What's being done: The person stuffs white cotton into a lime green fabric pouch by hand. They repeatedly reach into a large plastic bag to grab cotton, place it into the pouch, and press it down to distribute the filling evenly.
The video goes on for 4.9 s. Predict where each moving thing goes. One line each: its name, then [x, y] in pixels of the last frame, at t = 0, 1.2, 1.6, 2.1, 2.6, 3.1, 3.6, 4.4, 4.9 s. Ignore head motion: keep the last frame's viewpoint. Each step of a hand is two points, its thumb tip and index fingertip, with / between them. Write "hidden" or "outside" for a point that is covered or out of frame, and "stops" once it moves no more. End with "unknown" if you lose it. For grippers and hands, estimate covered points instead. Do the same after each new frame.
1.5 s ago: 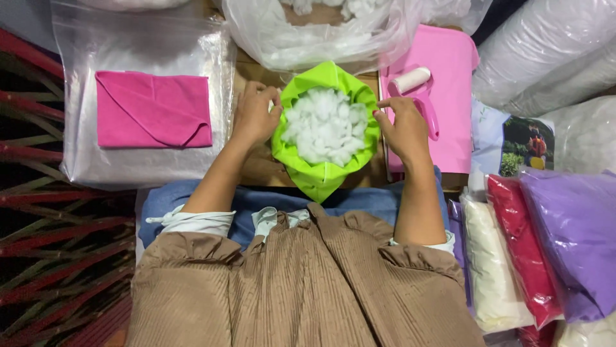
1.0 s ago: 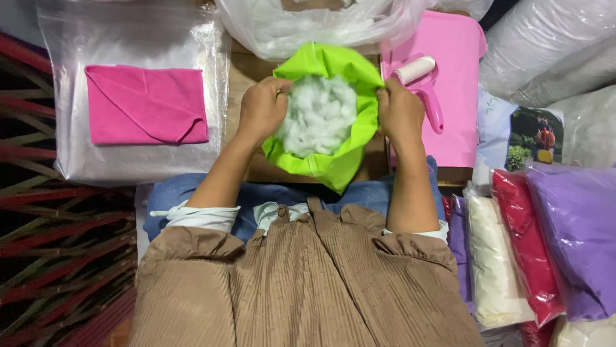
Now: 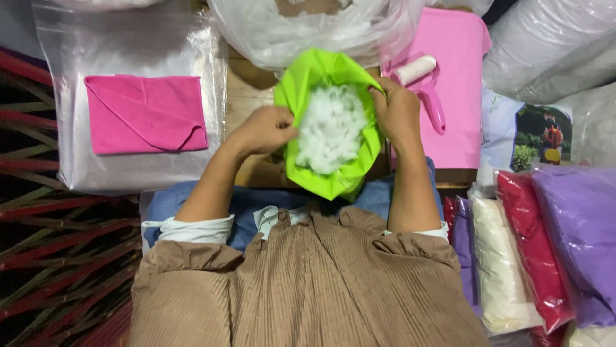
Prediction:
lime green fabric pouch: [329, 125] [337, 108] [335, 110] [321, 122] [331, 126] [321, 118] [318, 116] [317, 109] [320, 116]
left hand: [294, 130]/[280, 138] [255, 109]/[274, 90] [248, 125]/[263, 85] [269, 113]/[268, 104] [256, 112]/[276, 90] [320, 119]/[320, 93] [305, 115]/[306, 98] [309, 120]/[305, 91] [309, 117]/[306, 108]
right hand: [372, 92]/[367, 85] [419, 105]/[420, 71] [399, 102]/[401, 98] [369, 99]/[369, 86] [396, 82]/[396, 88] [348, 100]/[354, 77] [351, 113]/[350, 89] [329, 111]/[330, 89] [348, 129]/[335, 101]

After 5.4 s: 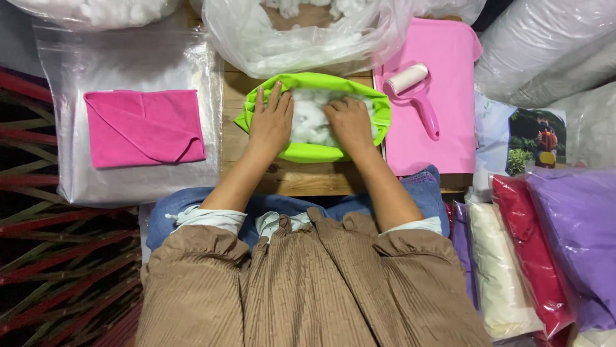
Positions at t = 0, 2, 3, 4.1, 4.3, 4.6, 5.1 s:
handful of white cotton: hidden outside [308, 119] [320, 116] [323, 116] [327, 115] hidden
right hand: [325, 123]/[323, 113] [352, 5]/outside [313, 136]/[312, 112] [332, 130]/[324, 104] [337, 137]/[328, 97] [336, 132]/[332, 119] [350, 120]/[349, 109]

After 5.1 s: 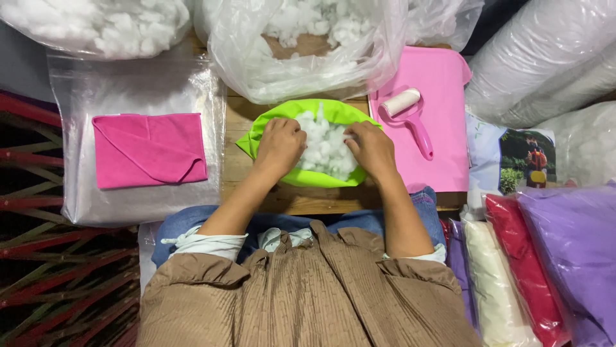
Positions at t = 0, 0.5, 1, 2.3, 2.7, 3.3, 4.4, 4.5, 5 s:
lime green fabric pouch: [313, 143] [313, 142] [313, 140] [323, 140] [311, 138] [309, 161] [308, 145] stops
left hand: [304, 146]/[301, 136] [301, 149]/[301, 139] [319, 152]/[319, 126] [266, 111]/[267, 103] [303, 165]/[299, 178] [257, 141]/[249, 145] [295, 136]/[294, 123] [296, 134]/[295, 121] [305, 162]/[306, 135]
right hand: [348, 141]/[347, 132] [338, 145]/[334, 129] [334, 152]/[330, 119] [381, 153]/[386, 157] [337, 121]/[340, 106] [364, 147]/[370, 147] [324, 134]/[314, 122] [330, 136]/[319, 121] [340, 153]/[329, 134]

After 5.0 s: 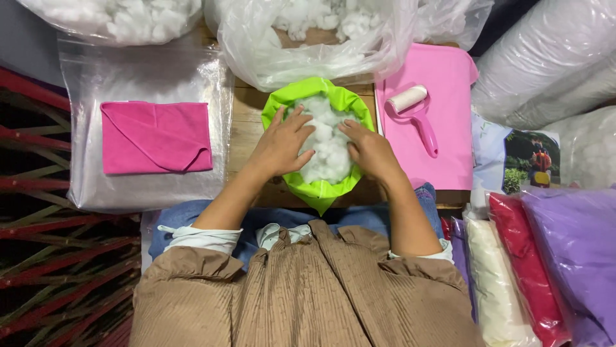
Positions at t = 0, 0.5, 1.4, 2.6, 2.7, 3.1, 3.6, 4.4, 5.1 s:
lime green fabric pouch: [319, 141] [320, 139] [322, 135] [321, 138] [321, 135] [323, 138] [337, 146] [346, 108] [348, 121]
left hand: [312, 155]/[313, 128] [285, 107]/[285, 88] [309, 131]/[310, 103] [324, 172]/[322, 126] [323, 145]/[316, 111] [274, 117]/[275, 106] [283, 149]/[279, 151] [271, 115]/[275, 95] [273, 101]/[269, 103]
right hand: [347, 147]/[336, 127] [352, 111]/[348, 90] [332, 121]/[338, 102] [323, 145]/[328, 118] [344, 131]/[347, 108] [376, 123]/[379, 120] [394, 107]/[394, 105] [421, 114]/[415, 112] [415, 115]/[422, 86]

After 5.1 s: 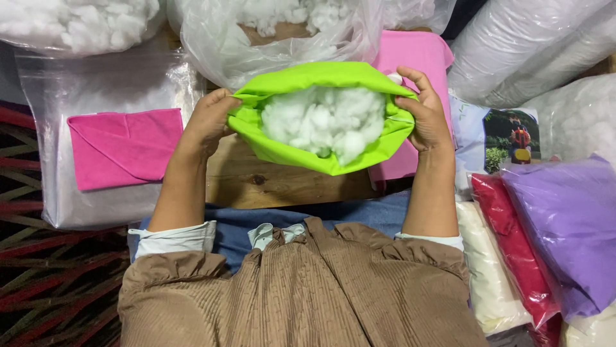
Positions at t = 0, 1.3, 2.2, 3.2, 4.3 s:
lime green fabric pouch: [321, 117] [312, 109] [305, 121] [297, 137] [303, 147]
left hand: [244, 103]/[241, 105] [228, 97]/[226, 93] [250, 109]/[247, 103] [306, 154]/[298, 183] [272, 134]/[265, 107]
right hand: [387, 105]/[392, 76] [406, 95]/[400, 83] [363, 115]/[360, 103] [317, 118]/[311, 97] [321, 118]/[324, 98]

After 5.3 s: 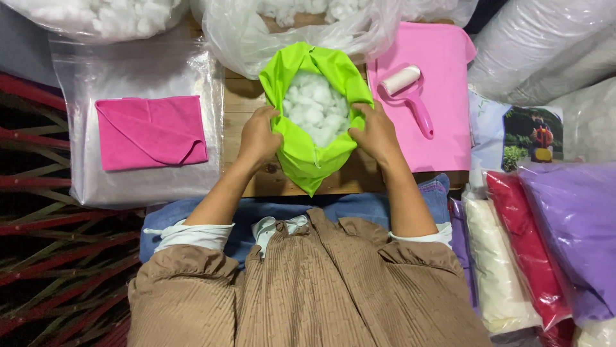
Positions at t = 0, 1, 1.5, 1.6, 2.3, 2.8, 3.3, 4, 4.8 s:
lime green fabric pouch: [315, 114] [313, 112] [310, 129] [310, 132] [312, 130] [309, 134] [310, 130] [319, 138] [319, 138]
left hand: [278, 138]/[278, 117] [266, 76]/[276, 72] [300, 168]/[306, 124] [299, 175]/[304, 128] [307, 123]/[304, 104] [304, 151]/[302, 106] [308, 164]/[305, 121] [317, 23]/[319, 0] [311, 32]/outside
right hand: [350, 133]/[354, 109] [358, 84]/[354, 66] [322, 165]/[320, 147] [322, 171]/[323, 150] [317, 118]/[315, 108] [310, 153]/[311, 114] [302, 153]/[302, 120] [329, 8]/outside [335, 34]/[324, 0]

